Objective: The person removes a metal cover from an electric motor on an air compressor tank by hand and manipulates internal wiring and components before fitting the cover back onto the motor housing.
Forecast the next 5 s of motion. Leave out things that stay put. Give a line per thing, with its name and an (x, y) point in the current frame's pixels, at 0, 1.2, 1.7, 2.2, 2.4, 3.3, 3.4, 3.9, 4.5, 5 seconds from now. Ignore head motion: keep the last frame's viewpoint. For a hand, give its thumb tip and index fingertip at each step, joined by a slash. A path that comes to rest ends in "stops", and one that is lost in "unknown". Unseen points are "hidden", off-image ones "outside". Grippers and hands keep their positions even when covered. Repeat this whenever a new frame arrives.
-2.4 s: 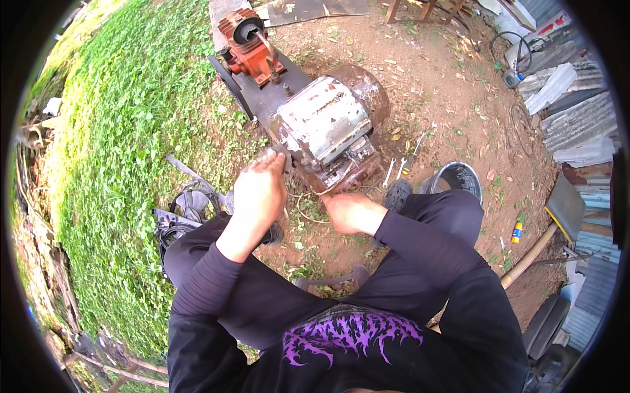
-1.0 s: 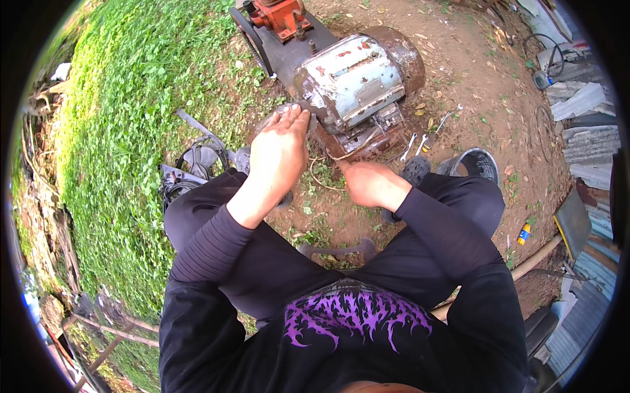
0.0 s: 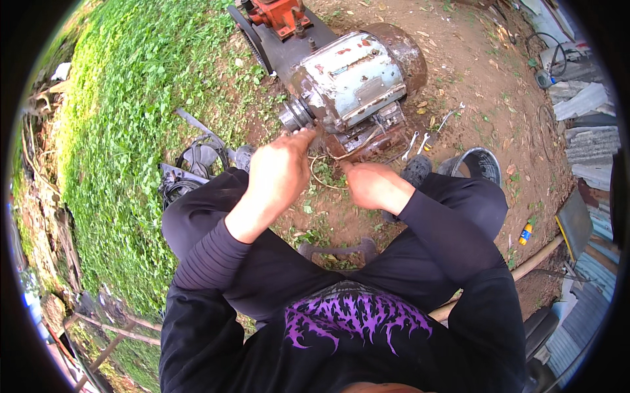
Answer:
grey and tan sandpaper sheet: (301, 132) (304, 69) (315, 74) (302, 81) (323, 128) (323, 141) (322, 152) (366, 178) (486, 111) (498, 163)
left hand: (303, 146)/(310, 133) (315, 82)/(332, 70) (315, 85)/(318, 74) (307, 103)/(312, 83) (338, 155)/(351, 135) (298, 130)/(305, 120) (302, 139)/(304, 128) (343, 167)/(344, 162) (348, 164)/(352, 172) (359, 144)/(369, 154)
right hand: (362, 186)/(354, 168) (365, 186)/(353, 167) (365, 193)/(355, 173) (362, 195)/(354, 178) (358, 202)/(351, 186) (368, 207)/(365, 200) (369, 201)/(367, 189) (379, 171)/(382, 163) (501, 109)/(506, 110) (512, 165)/(510, 164)

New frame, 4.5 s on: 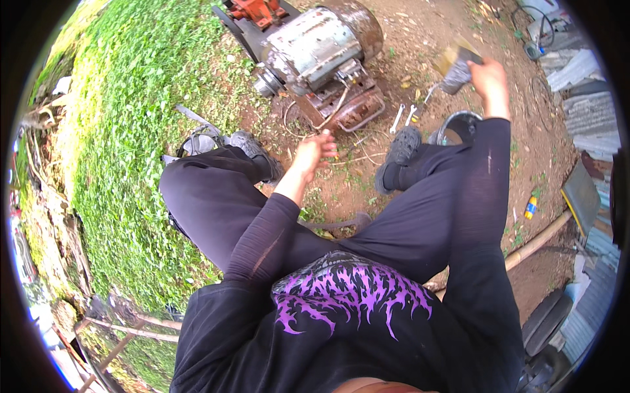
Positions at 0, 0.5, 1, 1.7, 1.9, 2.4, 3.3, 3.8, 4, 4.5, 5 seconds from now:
air compressor with grey tank, motor and orange pump: (293, 37) (291, 35) (280, 37) (271, 42) (269, 45) (267, 46) (250, 59) (255, 56) (251, 61) (255, 62) (268, 75)
grey and tan sandpaper sheet: (457, 68) (484, 125) (481, 153) (473, 152) hidden hidden hidden hidden hidden hidden hidden
left hand: (325, 132)/(332, 141) (335, 113)/(345, 121) (319, 114)/(324, 118) (299, 139)/(299, 141) (300, 138)/(302, 140) (290, 133)/(300, 138) (221, 134)/(227, 141) (225, 149)/(237, 147) (224, 149)/(231, 149) (221, 146)/(235, 145) (243, 160)/(249, 151)
right hand: (470, 62)/(477, 65) (498, 126)/(496, 125) (492, 153)/(492, 155) (492, 148)/(492, 147) (490, 96)/(491, 93) (332, 120)/(331, 122) (253, 145)/(252, 149) (278, 156)/(284, 153) (314, 167)/(317, 159) (345, 134)/(347, 127) outside

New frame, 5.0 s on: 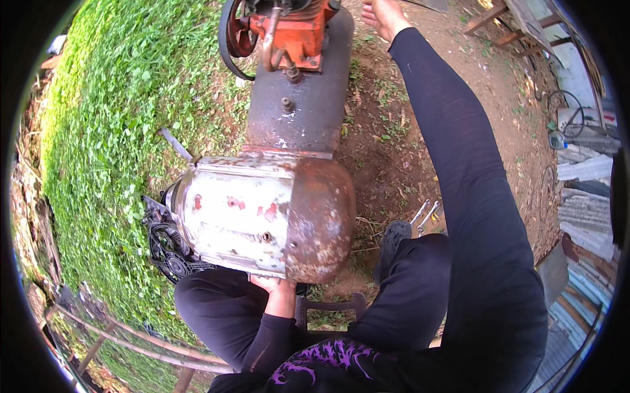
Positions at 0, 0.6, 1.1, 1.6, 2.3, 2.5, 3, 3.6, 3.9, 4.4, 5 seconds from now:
air compressor with grey tank, motor and orange pump: (287, 142) (281, 160) (298, 167) (322, 174) (326, 141) (324, 136) (339, 138) stops
left hand: (251, 258)/(256, 243) (228, 265)/(235, 250) (199, 247)/(211, 234) (174, 217)/(190, 206) (186, 156)/(202, 148) (179, 149)/(193, 142) (154, 166)/(170, 164) (206, 162)/(199, 130) (206, 166)/(195, 136) unknown
right hand: outside/(361, 3) outside (421, 33)/(418, 35) (485, 135)/(483, 134) (485, 116)/(480, 117) (485, 119)/(481, 110) (375, 179)/(366, 166) (326, 162)/(319, 132) (324, 167)/(316, 135) (332, 185)/(317, 141) (338, 186)/(323, 142)

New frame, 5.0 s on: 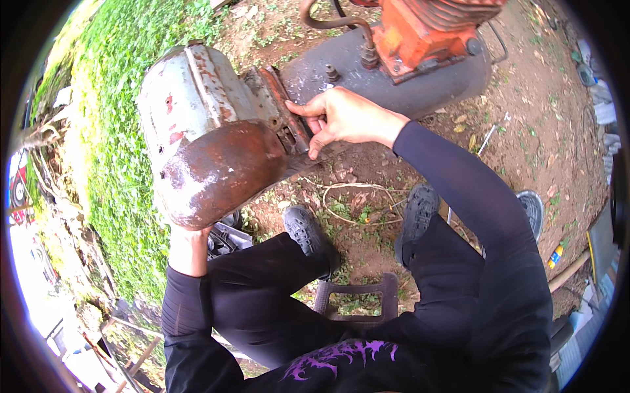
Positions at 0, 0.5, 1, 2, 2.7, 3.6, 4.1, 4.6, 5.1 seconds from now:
right hand: (314, 153)/(292, 108) (320, 158)/(288, 108) (325, 157)/(290, 111) (304, 161)/(288, 103) (309, 157)/(290, 108) (437, 180)/(445, 185) (487, 138)/(485, 140) (478, 132)/(480, 132) (351, 158)/(343, 152)

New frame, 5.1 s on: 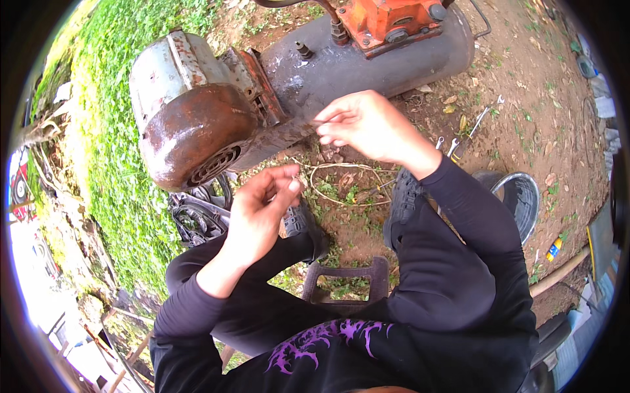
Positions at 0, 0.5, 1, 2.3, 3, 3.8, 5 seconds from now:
small rusty bolt: (315, 124) (315, 137) hidden hidden hidden hidden hidden
left hand: (294, 184)/(297, 170) (308, 141)/(308, 134) (261, 138)/(256, 135) (267, 122)/(246, 116) (258, 123)/(239, 116) (261, 117)/(246, 112) (261, 115)/(244, 112)
right hand: (325, 130)/(318, 124) (327, 146)/(326, 135) (334, 136)/(325, 127) (314, 110)/(298, 103) (275, 84)/(266, 77) (288, 88)/(275, 81) (293, 93)/(279, 86)

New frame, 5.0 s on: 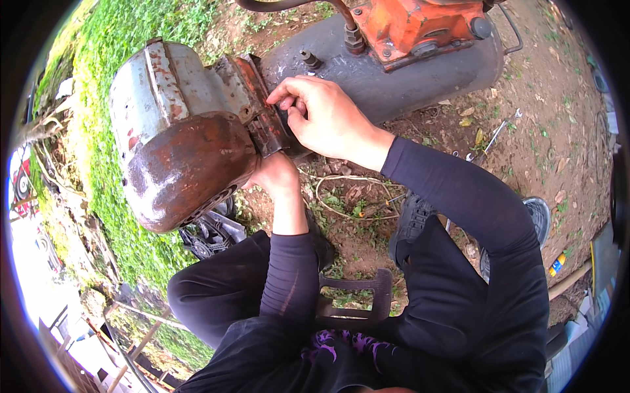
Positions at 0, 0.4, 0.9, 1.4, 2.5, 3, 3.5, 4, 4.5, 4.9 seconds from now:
left hand: (262, 130)/(243, 125) (263, 130)/(247, 123) (272, 138)/(261, 123) (276, 128)/(261, 121) (267, 135)/(250, 127) (270, 131)/(254, 124) (277, 129)/(256, 122) stops
right hand: (297, 109)/(281, 100) (298, 113)/(282, 106) (298, 118)/(282, 109) (300, 122)/(281, 110) (306, 129)/(278, 111) stops

